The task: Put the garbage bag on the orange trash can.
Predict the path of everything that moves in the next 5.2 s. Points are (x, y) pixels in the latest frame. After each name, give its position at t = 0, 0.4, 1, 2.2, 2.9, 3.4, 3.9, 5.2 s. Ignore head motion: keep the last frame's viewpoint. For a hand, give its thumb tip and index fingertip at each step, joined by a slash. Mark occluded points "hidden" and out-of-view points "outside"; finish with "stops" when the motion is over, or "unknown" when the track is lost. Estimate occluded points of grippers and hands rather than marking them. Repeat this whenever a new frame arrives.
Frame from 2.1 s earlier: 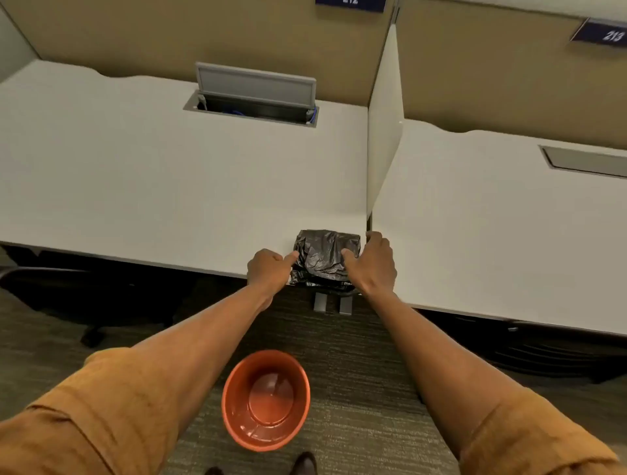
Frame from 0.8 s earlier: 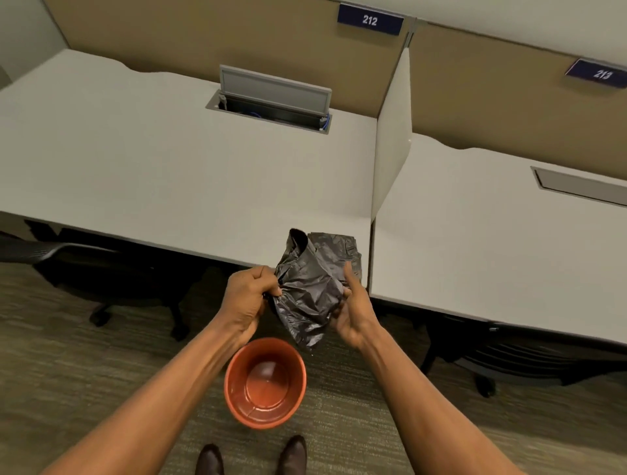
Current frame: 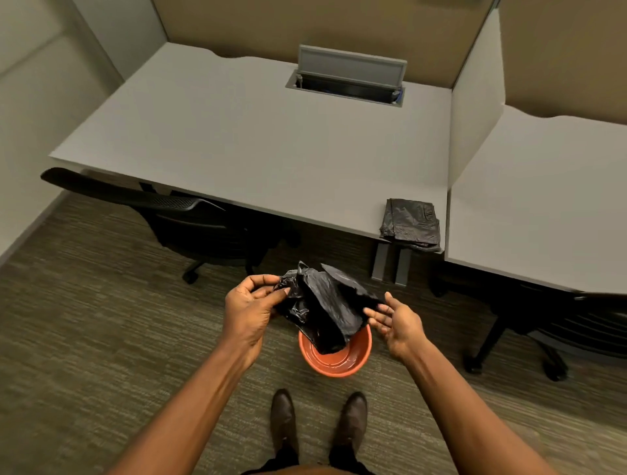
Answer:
black garbage bag: (325, 304) (314, 319) (323, 319) (334, 325) (333, 348) (340, 340) stops
left hand: (288, 293)/(279, 282) (293, 294)/(284, 284) (273, 300)/(281, 330) (265, 323)/(270, 313) (250, 333)/(258, 325) (268, 309)/(270, 321) (257, 317)/(261, 336) (284, 330)/(296, 335)
right hand: (384, 297)/(376, 306) (327, 295)/(338, 288) (365, 312)/(364, 300) (405, 313)/(403, 310) (384, 317)/(391, 332) (413, 286)/(420, 317) (390, 323)/(403, 329) (382, 343)/(383, 346)

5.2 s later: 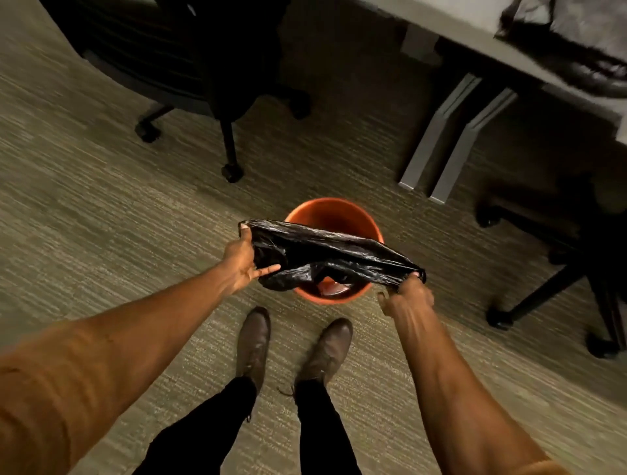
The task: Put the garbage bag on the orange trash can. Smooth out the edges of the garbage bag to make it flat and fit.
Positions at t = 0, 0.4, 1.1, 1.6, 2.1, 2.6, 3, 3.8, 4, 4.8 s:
black garbage bag: (328, 257) (323, 267) (323, 281) (326, 278) (328, 265) (327, 257) (330, 255) (332, 246) (331, 246) (333, 256)
left hand: (248, 223)/(267, 235) (247, 238)/(261, 248) (249, 248)/(255, 250) (259, 236)/(266, 262) (277, 213)/(276, 229) (277, 207)/(282, 207) (289, 207)/(284, 207) (293, 198)/(290, 198) (295, 196)/(291, 197) (283, 219)/(287, 223)
right hand: (402, 275)/(403, 279) (386, 273)/(385, 273) (386, 307)/(377, 318) (385, 312)/(379, 320) (391, 266)/(389, 269) (389, 248)/(385, 236) (382, 231)/(381, 224) (377, 191)/(374, 204) (359, 212)/(370, 208) (376, 223)/(374, 234)

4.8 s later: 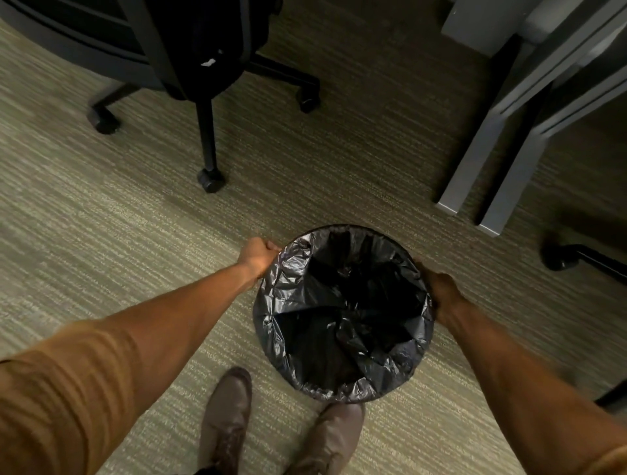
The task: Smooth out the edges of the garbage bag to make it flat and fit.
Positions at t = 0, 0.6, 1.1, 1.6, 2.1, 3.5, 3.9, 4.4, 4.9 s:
left hand: (273, 251)/(278, 258) (281, 301)/(269, 284) (298, 312)/(279, 267) (299, 340)/(302, 288) (329, 361)/(302, 317) (296, 303)/(272, 295) (298, 336)/(285, 372) (284, 364)/(287, 351) (280, 345)/(280, 333)
right hand: (411, 265)/(407, 282) (389, 330)/(432, 324) (392, 319)/(429, 294) (336, 366)/(351, 321) (346, 328)/(352, 306) (382, 335)/(408, 313) (349, 379)/(370, 400) (353, 371)/(364, 373) (393, 333)/(404, 325)

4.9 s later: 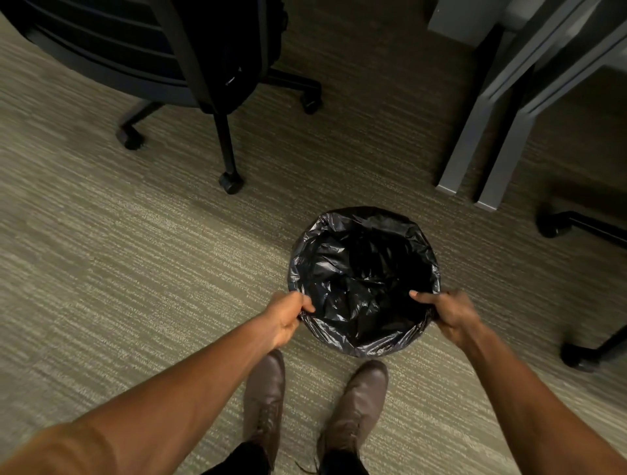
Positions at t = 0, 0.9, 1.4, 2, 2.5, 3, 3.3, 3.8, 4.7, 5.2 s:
black garbage bag: (363, 281) (362, 281) (359, 285) (363, 283) (362, 282) (363, 282) (361, 283) (370, 267) (431, 164) (432, 164)
orange trash can: (363, 281) (363, 281) (363, 281) (363, 281) (363, 281) (363, 281) (362, 283) (372, 266) (432, 163) (433, 164)
left hand: (313, 313)/(311, 305) (320, 263)/(319, 228) (313, 238)/(319, 218) (326, 231)/(318, 224) (302, 281)/(292, 260) (307, 294)/(282, 280) (301, 308)/(295, 297) (314, 287)/(307, 280) (377, 169)/(370, 150) (378, 169)/(370, 150)
right hand: (408, 295)/(417, 291) (387, 249)/(406, 221) (351, 220)/(345, 207) (428, 232)/(426, 234) (413, 286)/(435, 286) (408, 304)/(442, 309) (392, 331)/(421, 329) (405, 320)/(426, 311) (455, 207)/(473, 203) (458, 205)/(478, 200)

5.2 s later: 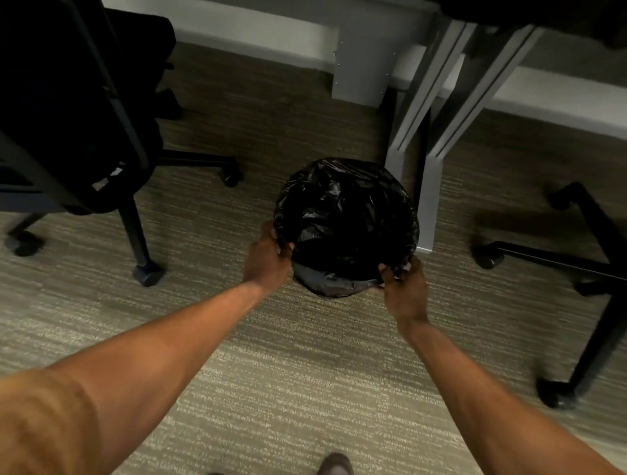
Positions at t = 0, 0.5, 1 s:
left hand: (290, 242)/(279, 223) (290, 247)/(282, 225) (293, 241)/(253, 218)

